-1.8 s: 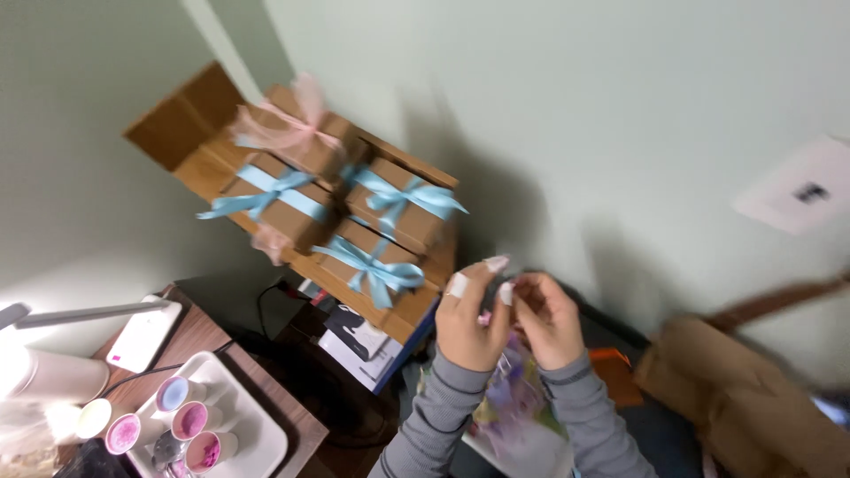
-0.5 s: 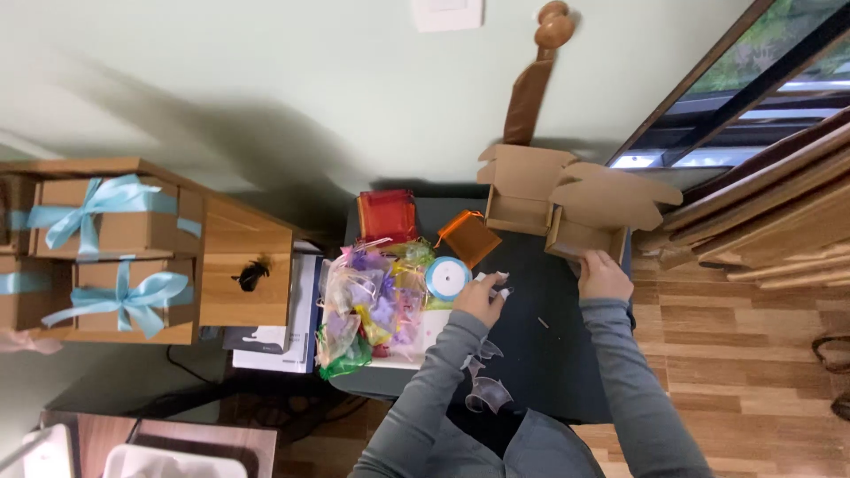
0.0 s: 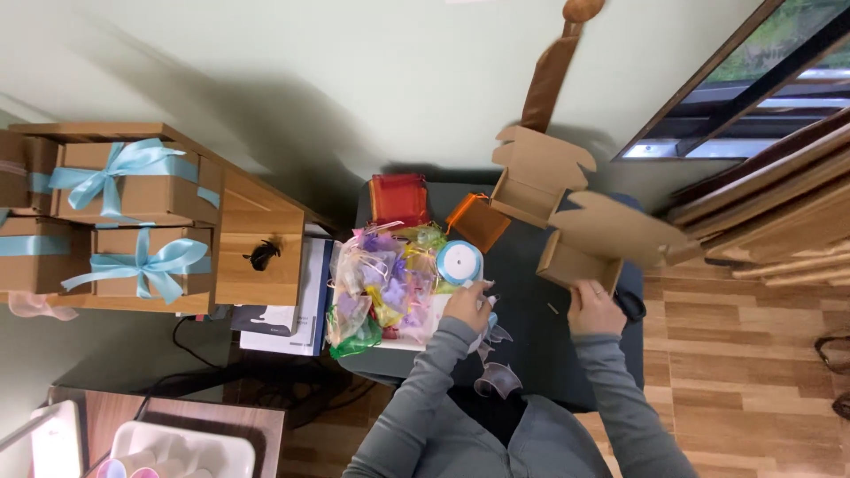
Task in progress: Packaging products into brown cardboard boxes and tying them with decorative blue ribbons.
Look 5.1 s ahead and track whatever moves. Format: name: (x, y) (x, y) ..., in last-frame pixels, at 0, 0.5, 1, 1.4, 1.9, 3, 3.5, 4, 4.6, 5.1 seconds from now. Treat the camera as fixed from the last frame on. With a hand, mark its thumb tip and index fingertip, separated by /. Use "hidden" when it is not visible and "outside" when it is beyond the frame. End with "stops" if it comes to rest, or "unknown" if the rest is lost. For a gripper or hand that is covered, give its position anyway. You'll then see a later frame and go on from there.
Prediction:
brown cardboard mailer box: (584, 259) (542, 266) (555, 269) (555, 269) (555, 269) (555, 269) (555, 272) (557, 272) (553, 270) (550, 281)
green organza pouch: (425, 242) (425, 242) (425, 242) (427, 247) (439, 251) (547, 277) (544, 282) (545, 282) (539, 277) (540, 285)
left hand: (491, 301)/(490, 285) (496, 302)/(492, 285) (468, 299)/(467, 281) (464, 288)/(458, 277) (457, 277)/(456, 267) (529, 284)/(527, 270) (527, 290)/(531, 281) (526, 295)/(530, 281) (531, 296)/(527, 283) (515, 291)/(513, 277)
right hand: (575, 284)/(576, 284) (534, 293)/(535, 291) (454, 253)/(459, 236) (457, 239)/(458, 236) (457, 240)/(458, 238) (545, 287)/(549, 273) (546, 294)/(551, 286) (554, 296)/(549, 287) (550, 291)/(551, 277) (523, 285)/(523, 274)

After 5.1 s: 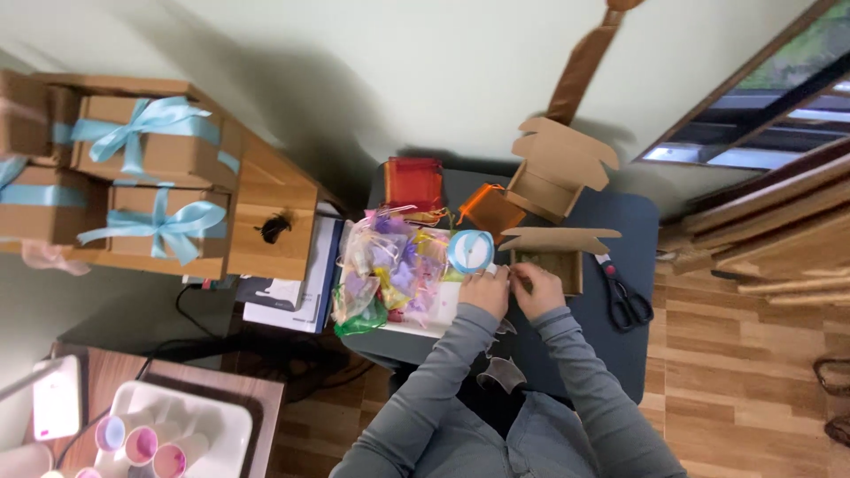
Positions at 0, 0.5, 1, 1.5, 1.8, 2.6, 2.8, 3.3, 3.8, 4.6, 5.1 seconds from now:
purple organza pouch: hidden (428, 265) (419, 277) (498, 287) (550, 278) (559, 270) (558, 266) (564, 273) stops
left hand: (507, 283)/(504, 269) (423, 293)/(413, 273) (419, 300)/(409, 287) (485, 308)/(477, 295) (540, 304)/(531, 290) (518, 282)/(517, 261) (518, 282)/(515, 260) (518, 282)/(515, 259) (521, 287)/(511, 267) (524, 292)/(525, 274) (519, 274)/(506, 240)
right hand: (514, 276)/(513, 266) (434, 286)/(439, 275) (437, 280)/(443, 278) (519, 290)/(529, 292) (565, 280)/(573, 283) (561, 280)/(564, 266) (549, 282)/(548, 264) (574, 283)/(576, 269) (560, 288)/(562, 278) (537, 281)/(532, 260) (601, 257)/(606, 247)

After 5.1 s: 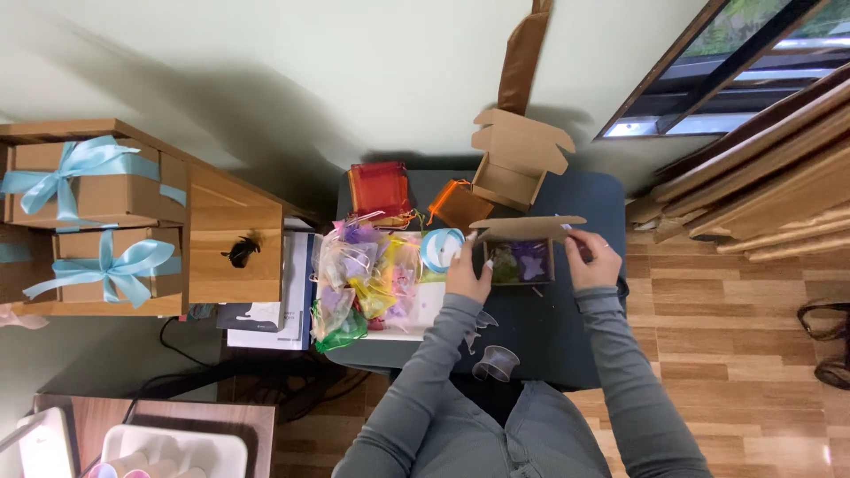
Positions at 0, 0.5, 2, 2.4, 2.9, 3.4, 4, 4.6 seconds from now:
left hand: (488, 264)/(471, 231) (498, 274)/(485, 246) (506, 289)/(487, 257) (501, 289)/(490, 256) (491, 274)/(498, 246) (508, 288)/(499, 243) (505, 285)/(486, 237) (509, 275)/(483, 226)
right hand: (569, 239)/(573, 228) (560, 257)/(563, 239) (559, 266)/(553, 244) (551, 274)/(548, 256) (549, 280)/(547, 258) (561, 301)/(553, 251) (547, 290)/(553, 250) (543, 285)/(551, 249)

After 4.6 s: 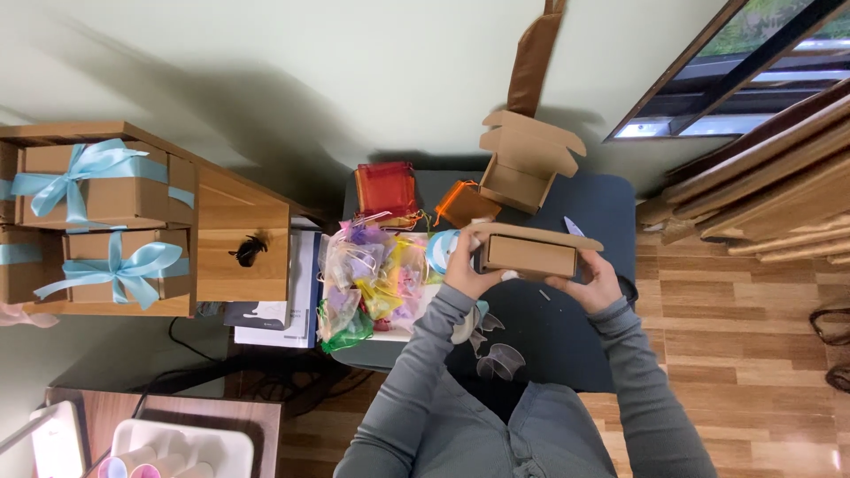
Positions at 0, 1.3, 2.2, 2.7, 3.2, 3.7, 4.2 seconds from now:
brown cardboard mailer box: (530, 254) (536, 252) (531, 250) (533, 260) (531, 263) (526, 268) (517, 273)
left hand: (515, 273)/(489, 224) (508, 270)/(494, 236) (504, 268)/(482, 240) (508, 273)/(488, 244) (508, 275)/(489, 226) (492, 257)/(480, 228) (486, 241)/(487, 223)
right hand: (549, 283)/(558, 247) (553, 283)/(563, 243) (589, 251)/(577, 232) (579, 267)/(579, 236) (584, 272)/(580, 245) (586, 267)/(579, 251) (568, 276)/(567, 265)

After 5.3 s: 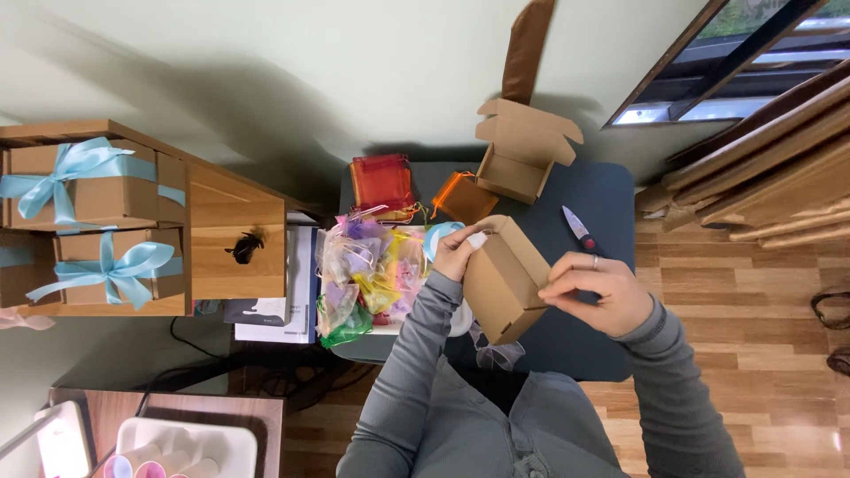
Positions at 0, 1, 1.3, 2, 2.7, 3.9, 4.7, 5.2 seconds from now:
brown cardboard mailer box: (506, 279) (520, 254) (531, 251) (536, 257) (541, 264) (541, 267) (539, 270) (544, 265)
left hand: (480, 237)/(487, 226) (473, 228)/(468, 230) (474, 223)/(478, 223) (504, 247)/(478, 204) (525, 268)/(496, 220) (501, 246)/(507, 220) (494, 249)/(504, 239) (502, 244)/(509, 223)
right hand: (550, 300)/(545, 291) (565, 258)/(564, 235) (583, 257)/(577, 233) (594, 234)/(587, 209) (608, 237)/(583, 228) (605, 238)/(580, 232) (604, 234)/(578, 236) (574, 243)/(583, 235)

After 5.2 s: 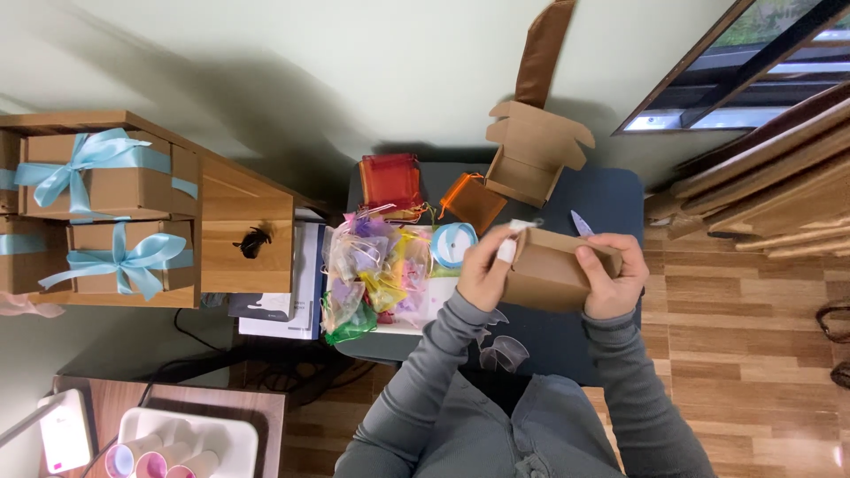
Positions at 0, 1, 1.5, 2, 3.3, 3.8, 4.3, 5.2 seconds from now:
brown cardboard mailer box: (552, 271) (541, 266) (541, 266) (538, 268) (531, 268) (542, 269) (541, 273) (543, 283)
left hand: (511, 248)/(519, 227) (544, 290)/(519, 239) (545, 292)/(527, 250) (543, 290)/(528, 259) (546, 285)/(517, 243) (530, 274)/(502, 231) (522, 270)/(490, 229) (517, 268)/(502, 224)
right hand: (582, 249)/(592, 242) (537, 271)/(552, 241) (545, 270)/(559, 241) (531, 272)/(544, 240) (532, 276)/(529, 252) (628, 241)/(604, 216) (616, 250)/(586, 226) (618, 274)/(613, 260)

